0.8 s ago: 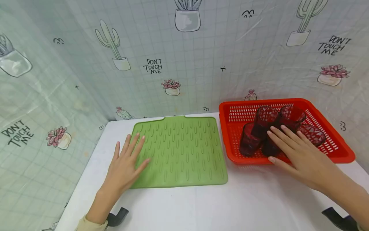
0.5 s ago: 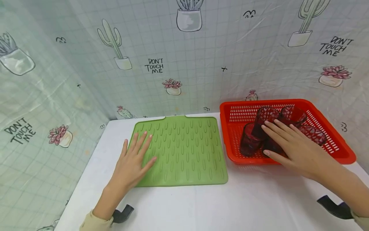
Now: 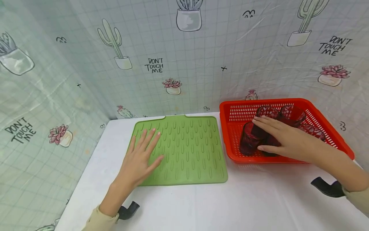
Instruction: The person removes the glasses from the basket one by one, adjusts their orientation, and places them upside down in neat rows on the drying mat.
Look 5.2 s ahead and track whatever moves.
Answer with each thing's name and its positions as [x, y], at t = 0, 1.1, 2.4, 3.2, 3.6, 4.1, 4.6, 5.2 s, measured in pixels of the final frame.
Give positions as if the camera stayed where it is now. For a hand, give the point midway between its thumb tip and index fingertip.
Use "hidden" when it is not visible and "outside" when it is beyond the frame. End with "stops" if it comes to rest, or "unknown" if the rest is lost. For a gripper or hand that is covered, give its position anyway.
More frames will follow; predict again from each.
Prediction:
dark translucent drinking glass: [250, 139] [250, 139] [251, 137] [250, 126] [248, 124] [243, 124] [239, 122] [235, 121]
left hand: [160, 145] [179, 143] [211, 139] [221, 135] [224, 136] [228, 132] [229, 131] [222, 126]
right hand: [255, 136] [249, 135] [249, 134] [251, 123] [250, 121] [250, 117] [249, 116] [242, 122]

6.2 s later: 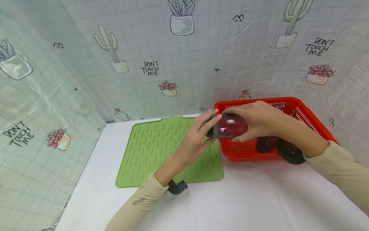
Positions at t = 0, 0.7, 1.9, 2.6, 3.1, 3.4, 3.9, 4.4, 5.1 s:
dark translucent drinking glass: [227, 126] [218, 122] [213, 125] [194, 126] [189, 126] [188, 126] [183, 126] [172, 124] [155, 118]
left hand: [218, 128] [205, 109] [207, 113] [191, 114] [187, 114] [184, 114] [180, 115] [170, 113] [153, 107]
right hand: [228, 128] [219, 126] [220, 130] [269, 129] stops

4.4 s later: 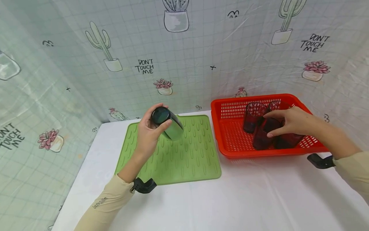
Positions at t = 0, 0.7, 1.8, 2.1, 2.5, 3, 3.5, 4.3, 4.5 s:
dark translucent drinking glass: [168, 123] [151, 117] [131, 119] [132, 118] [133, 118] [133, 118] stops
left hand: [166, 112] [148, 106] [129, 105] [130, 106] [131, 106] [131, 108] [132, 110] stops

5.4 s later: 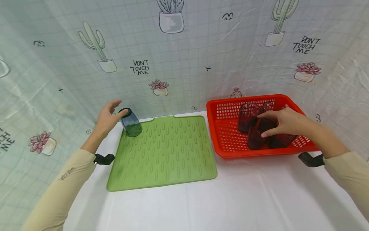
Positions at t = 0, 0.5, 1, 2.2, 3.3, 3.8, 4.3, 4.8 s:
dark translucent drinking glass: [261, 133] [259, 134] [257, 135] [257, 134] [249, 128] [248, 125] [240, 122] [229, 121]
left hand: [122, 105] [131, 104] [146, 112] [177, 127] [192, 134] [196, 134] [204, 132] [216, 131]
right hand: [259, 128] [256, 132] [253, 136] [252, 136] [247, 126] [246, 123] [243, 119] [237, 116]

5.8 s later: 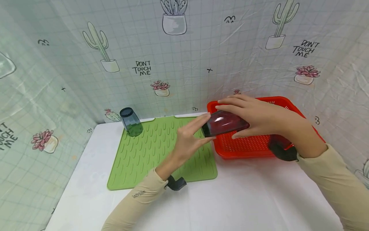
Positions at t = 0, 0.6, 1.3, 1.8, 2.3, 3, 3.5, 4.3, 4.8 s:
dark translucent drinking glass: [225, 123] [223, 127] [225, 128] [221, 124] [217, 119] [209, 120] [209, 121] [195, 126] [187, 126]
left hand: [212, 127] [215, 131] [217, 131] [212, 124] [205, 112] [201, 108] [204, 111] [192, 116] [185, 117]
right hand: [224, 123] [221, 127] [224, 129] [223, 123] [217, 121] [209, 124] [208, 125] [228, 119] [238, 111]

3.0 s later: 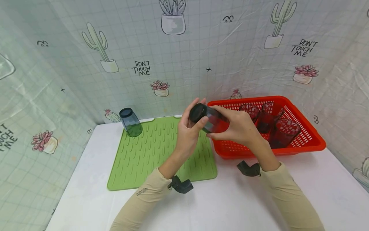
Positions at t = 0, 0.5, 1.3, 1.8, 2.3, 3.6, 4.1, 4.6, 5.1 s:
dark translucent drinking glass: [209, 119] [208, 120] [194, 125] [186, 125] [185, 126] [180, 129] [173, 130] [165, 131] [163, 129]
left hand: [201, 108] [203, 111] [191, 116] [184, 116] [184, 118] [179, 120] [172, 122] [165, 123] [162, 121]
right hand: [209, 124] [207, 124] [227, 119] [237, 110] [242, 111] [243, 115] stops

